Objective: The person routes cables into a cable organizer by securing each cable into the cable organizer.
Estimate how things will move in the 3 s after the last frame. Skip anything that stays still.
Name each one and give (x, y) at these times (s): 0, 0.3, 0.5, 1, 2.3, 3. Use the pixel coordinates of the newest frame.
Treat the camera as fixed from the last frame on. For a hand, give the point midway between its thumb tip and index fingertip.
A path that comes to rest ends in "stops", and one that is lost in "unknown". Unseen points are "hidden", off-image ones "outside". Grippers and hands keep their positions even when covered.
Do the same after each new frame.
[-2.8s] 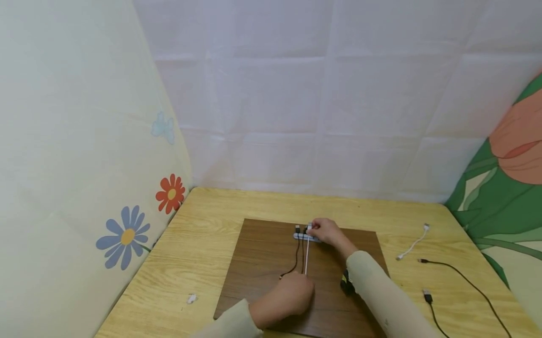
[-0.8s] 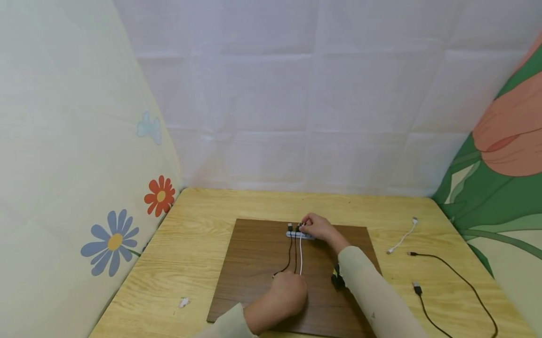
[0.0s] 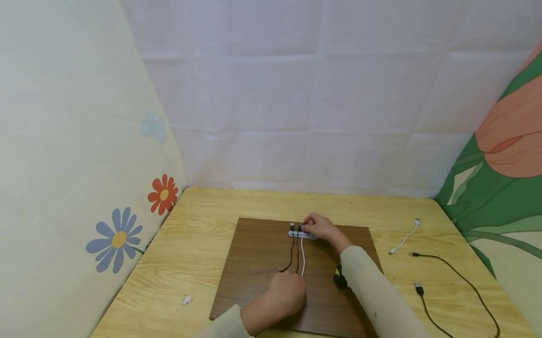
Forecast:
left hand: (301, 295) (299, 296) (297, 293) (284, 271) (270, 270) (269, 270)
right hand: (307, 227) (307, 227) (307, 227) (306, 227) (311, 225) (366, 210)

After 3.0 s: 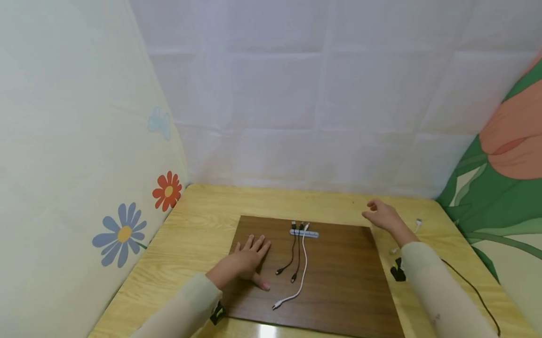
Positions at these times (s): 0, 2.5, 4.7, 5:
short white USB cable: (416, 229) hidden (391, 235) (386, 229)

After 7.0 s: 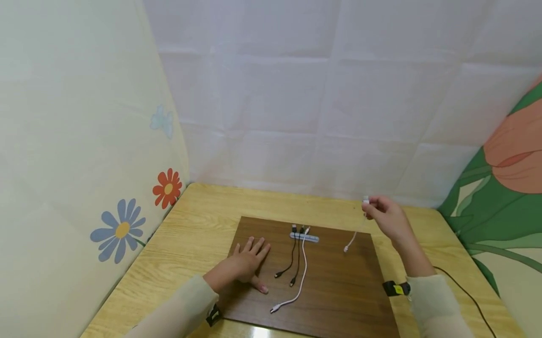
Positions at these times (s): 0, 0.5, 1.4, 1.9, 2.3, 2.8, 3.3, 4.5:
short white USB cable: (357, 230) (350, 234) (336, 244) (331, 246) (327, 249) (325, 251) (322, 254) (315, 254)
right hand: (368, 205) (359, 208) (345, 218) (338, 221) (334, 224) (330, 227) (325, 230) (317, 231)

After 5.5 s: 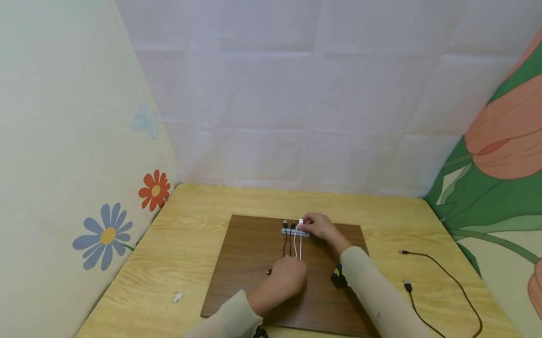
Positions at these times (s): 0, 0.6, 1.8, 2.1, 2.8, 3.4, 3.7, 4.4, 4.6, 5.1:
left hand: (301, 278) (303, 280) (303, 279) (303, 279) (303, 283) (278, 255) (271, 250) (263, 262) unknown

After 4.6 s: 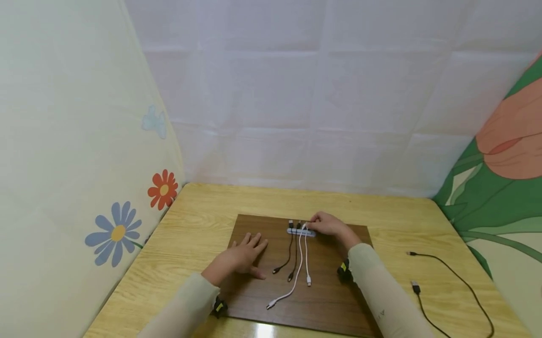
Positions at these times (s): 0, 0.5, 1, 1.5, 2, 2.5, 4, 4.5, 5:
right hand: (312, 226) (316, 228) (336, 231) (362, 237) (384, 245) (400, 257) unknown

